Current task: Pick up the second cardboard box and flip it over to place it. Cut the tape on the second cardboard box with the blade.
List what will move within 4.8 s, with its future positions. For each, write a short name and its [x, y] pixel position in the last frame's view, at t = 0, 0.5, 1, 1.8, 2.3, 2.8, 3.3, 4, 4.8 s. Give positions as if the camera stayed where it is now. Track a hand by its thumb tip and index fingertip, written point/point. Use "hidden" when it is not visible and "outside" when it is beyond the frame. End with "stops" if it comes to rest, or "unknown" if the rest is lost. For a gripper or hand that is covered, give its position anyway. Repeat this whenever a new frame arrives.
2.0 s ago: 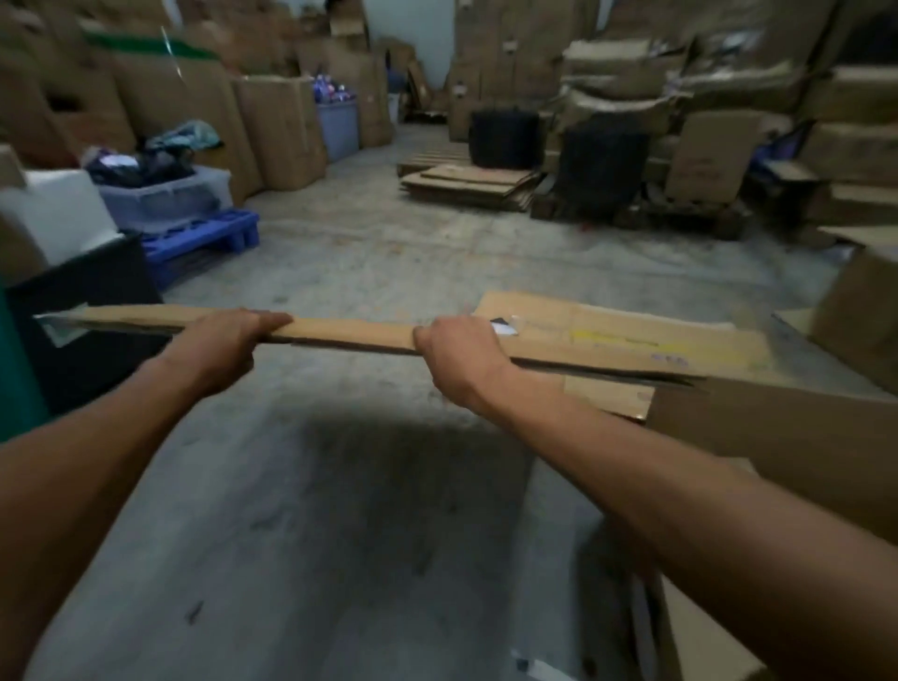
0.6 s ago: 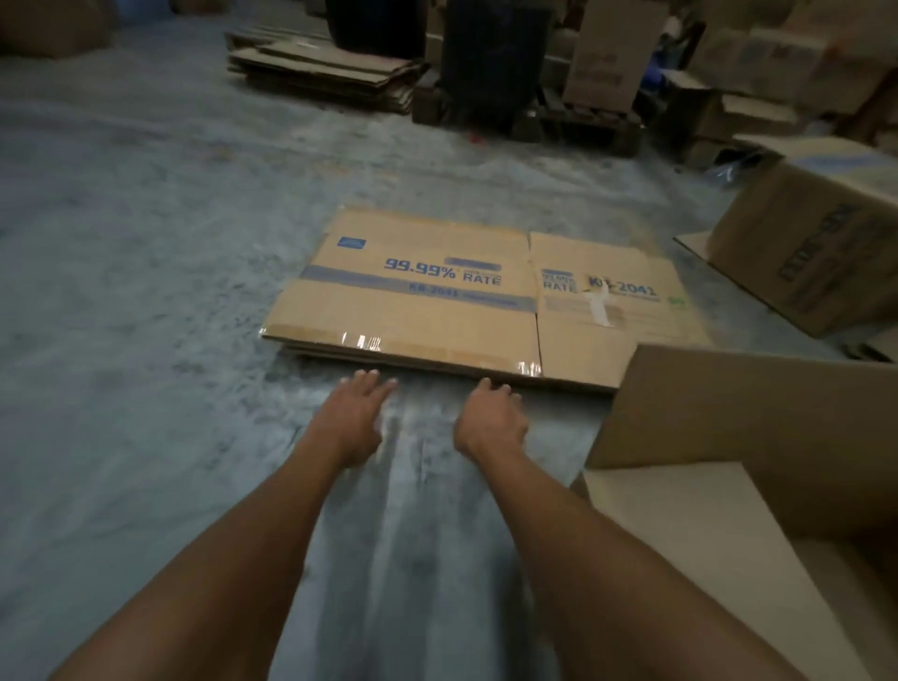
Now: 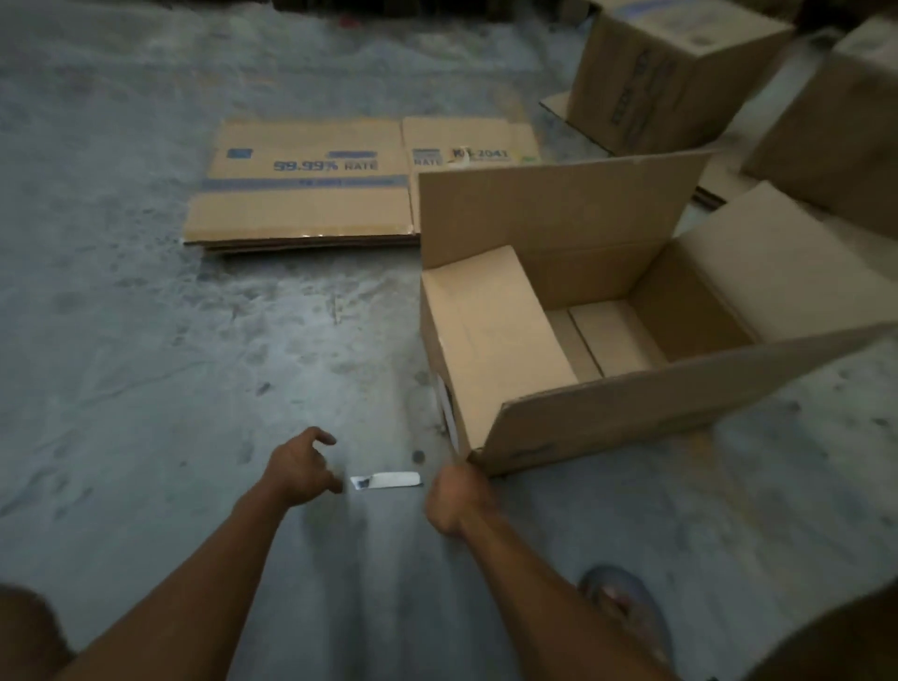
cardboard box with brown stripe: [603, 330] [609, 337] [589, 219] [447, 212] [423, 277] [414, 284] [423, 285] [423, 285] [419, 306]
small blade with white handle: [386, 480] [386, 480] [386, 480] [386, 480] [386, 480] [386, 480] [386, 480] [365, 468] [310, 149]
left hand: [342, 495]/[330, 452] [531, 446]/[477, 415] [452, 238]/[416, 261] [271, 36]/[190, 22] [292, 154]/[244, 166] [384, 193]/[357, 164] [354, 209]/[347, 176] [326, 208]/[280, 200] [253, 232]/[180, 255]
right hand: [435, 490]/[442, 490] [675, 422]/[762, 402] [718, 243]/[742, 244] [620, 35]/[671, 28] [541, 136]/[561, 148] [499, 150]/[522, 136] [392, 323]/[379, 264] [370, 461]/[382, 453] [317, 133]/[338, 149]

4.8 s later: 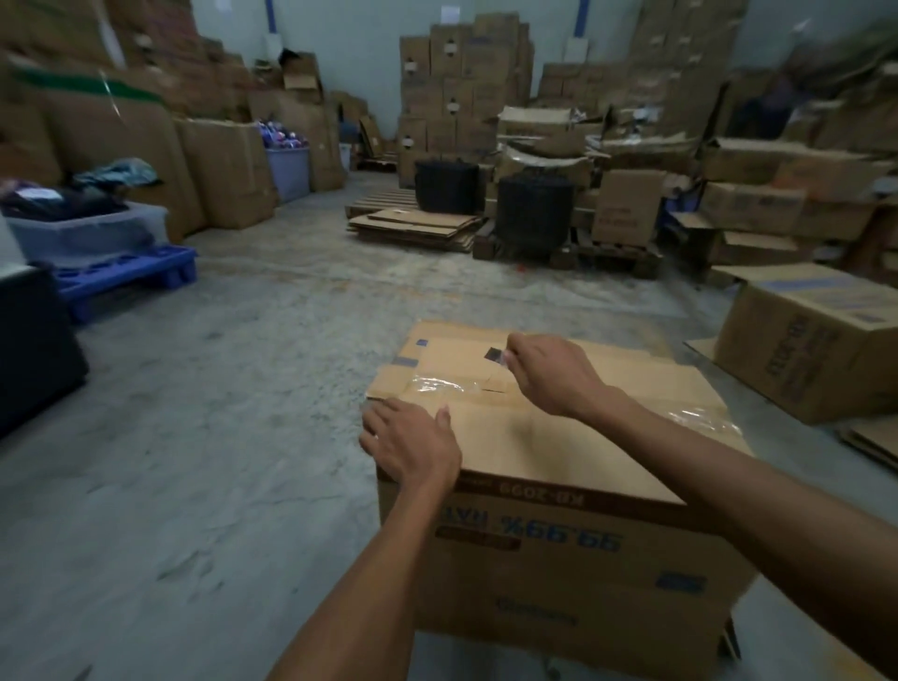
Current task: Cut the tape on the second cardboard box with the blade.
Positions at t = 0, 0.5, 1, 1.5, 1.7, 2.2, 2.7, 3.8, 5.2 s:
cardboard box with brown stripe: [561, 498] [541, 495] [561, 497] [573, 478] [575, 480] [566, 488] [570, 485] [558, 490] [556, 493]
small blade with white handle: [500, 357] [431, 301] [421, 338] [418, 356] [409, 357] [402, 378] [402, 381] [401, 382] [401, 388]
left hand: [441, 403]/[387, 408] [444, 414]/[393, 416] [454, 390]/[392, 405] [440, 386]/[395, 398] [407, 395]/[395, 401] [396, 405]/[385, 404] [395, 404]/[381, 402] [395, 401]/[397, 392] [398, 406]/[394, 390]
right hand: [508, 348]/[519, 359] [444, 296]/[438, 300] [433, 330]/[428, 333] [422, 352]/[415, 357] [414, 356]/[402, 368] [403, 382]/[396, 396] [401, 375]/[399, 390] [403, 383]/[398, 393] [398, 387]/[394, 400]

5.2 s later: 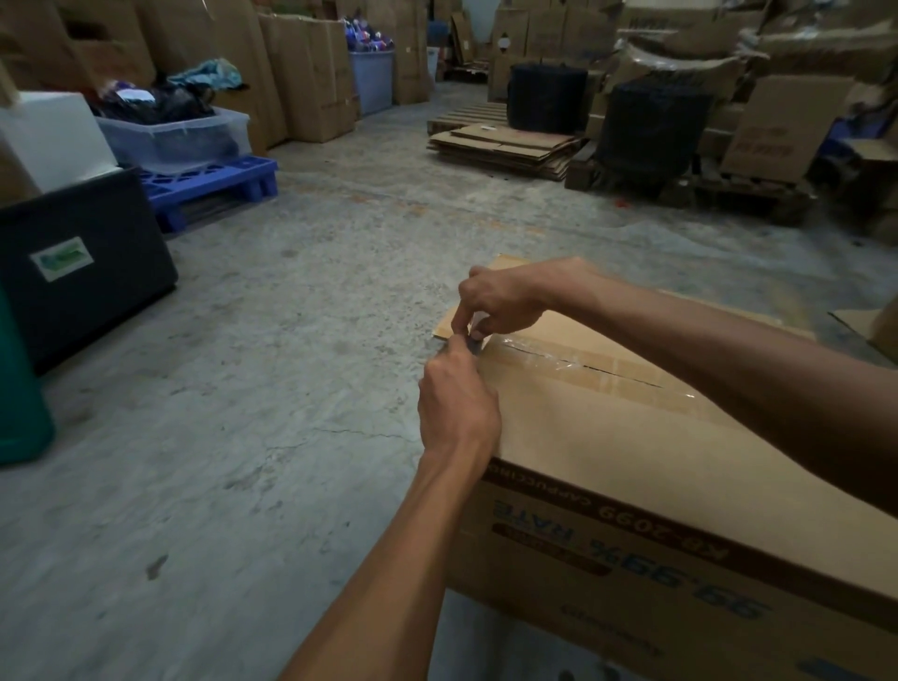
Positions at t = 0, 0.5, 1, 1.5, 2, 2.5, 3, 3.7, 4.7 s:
cardboard box with brown stripe: [673, 513] [685, 511] [694, 512] [701, 508] [688, 480] [668, 471] [660, 467] [634, 476] [599, 491]
small blade with white handle: [474, 337] [541, 310] [499, 312] [478, 327] [472, 330] [475, 322] [467, 332] [435, 363] [423, 413]
left hand: [470, 361]/[467, 341] [464, 360]/[465, 356] [476, 354]/[474, 373] [472, 349]/[476, 353] [470, 355]/[474, 356] [469, 362]/[474, 376] [455, 370]/[463, 389] [435, 396]/[442, 414] [419, 450]/[428, 461]
right hand: [471, 335]/[465, 351] [540, 307]/[529, 319] [494, 316]/[486, 317] [475, 337]/[461, 347] [471, 333]/[462, 342] [472, 321]/[465, 334] [469, 327]/[461, 342] [436, 357]/[433, 371] [415, 403]/[415, 415]

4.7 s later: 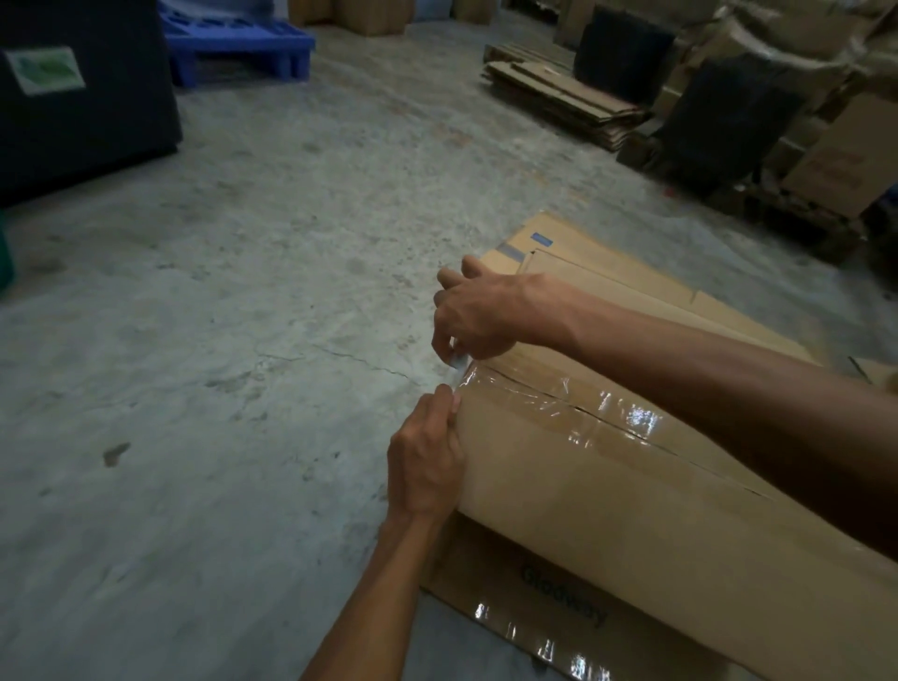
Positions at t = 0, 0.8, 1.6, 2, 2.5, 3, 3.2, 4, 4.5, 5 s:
cardboard box with brown stripe: [652, 491] [670, 498] [667, 495] [664, 501] [654, 495] [650, 488] [653, 486] [661, 489] [676, 488] [698, 485]
small blade with white handle: [459, 358] [490, 323] [490, 336] [472, 344] [460, 372] [457, 371] [465, 367] [485, 354] [506, 324] [527, 342]
left hand: [451, 399]/[453, 412] [455, 421]/[452, 407] [501, 390]/[465, 401] [460, 397]/[461, 388] [442, 406]/[451, 408] [438, 409]/[443, 412] [440, 413]/[439, 410] [466, 401]/[463, 403] [461, 405]/[461, 401] [487, 365]/[484, 385]
right hand: [453, 345]/[449, 358] [483, 322]/[473, 330] [484, 331]/[471, 340] [463, 333]/[454, 342] [458, 367]/[449, 377] [446, 371]/[436, 374] [453, 365]/[445, 371] [473, 345]/[467, 354] [518, 304]/[506, 310] [530, 329]/[513, 321]

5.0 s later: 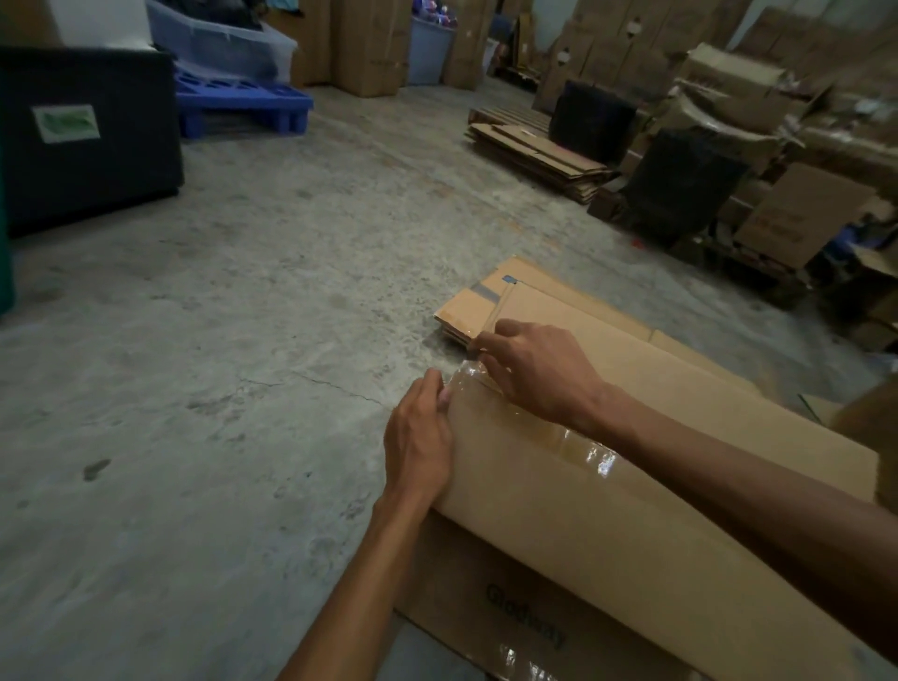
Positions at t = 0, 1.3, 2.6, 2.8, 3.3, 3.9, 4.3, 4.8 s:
cardboard box with brown stripe: [624, 491] [508, 511] stops
small blade with white handle: [478, 365] hidden hidden hidden hidden [793, 617] [759, 572] [720, 555]
left hand: [445, 385]/[441, 403] [328, 391]/[323, 374] [461, 416]/[442, 383] [567, 470]/[555, 427] [566, 470]/[556, 429] [669, 560]/[622, 474] [705, 599]/[648, 499] [657, 556]/[652, 503]
right hand: [480, 353]/[468, 347] [503, 448]/[482, 433] [654, 519]/[615, 483] [660, 518]/[622, 484] [730, 553]/[680, 518] [786, 624]/[753, 577] [746, 573]/[729, 531] [704, 562]/[699, 528]

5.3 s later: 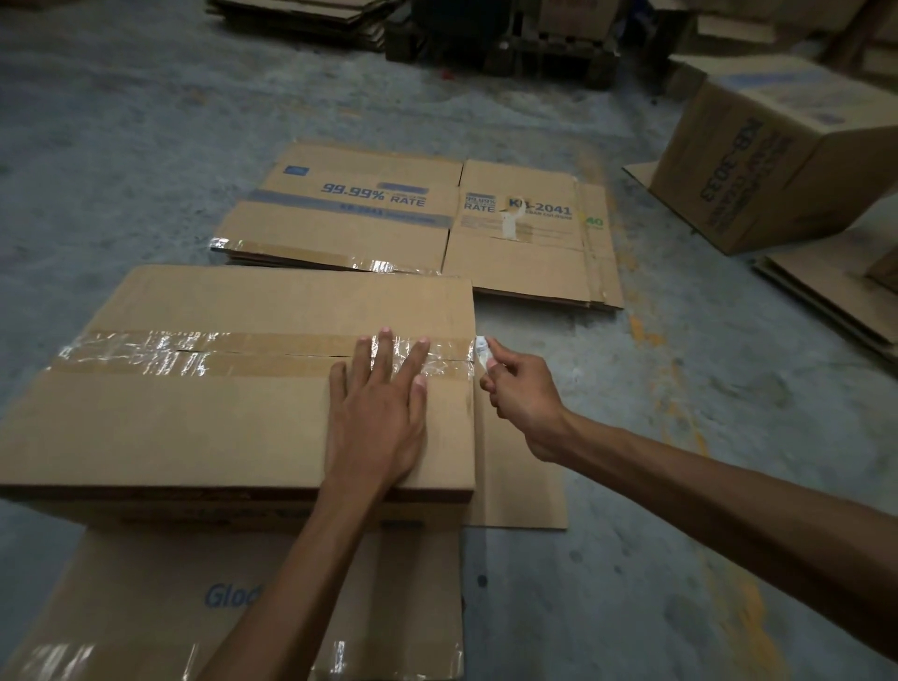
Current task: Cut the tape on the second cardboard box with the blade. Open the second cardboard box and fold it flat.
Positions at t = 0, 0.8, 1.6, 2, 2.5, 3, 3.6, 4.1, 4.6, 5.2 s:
cardboard box with brown stripe: [253, 410] [253, 410] [253, 410] [253, 410] [253, 410] [220, 409] [233, 454] [233, 490] [253, 454] [175, 399]
small blade with white handle: [484, 355] [481, 384] [471, 385] [464, 420] [512, 581] outside stops
left hand: [420, 378]/[418, 333] [414, 376]/[414, 335] [411, 378]/[412, 335] [410, 374]/[411, 332] [417, 371]/[416, 332] [363, 366]/[376, 335] [4, 365]/[40, 374] [30, 514]/[37, 385] [212, 435]/[75, 373] outside
right hand: [493, 359]/[489, 335] [498, 387]/[493, 361] [495, 382]/[490, 353] [489, 409]/[476, 379] [544, 610]/[527, 542] [521, 472]/[527, 449] [453, 349]/[465, 375] [362, 570]/[424, 405] [336, 409]/[404, 380] [427, 323]/[434, 327]

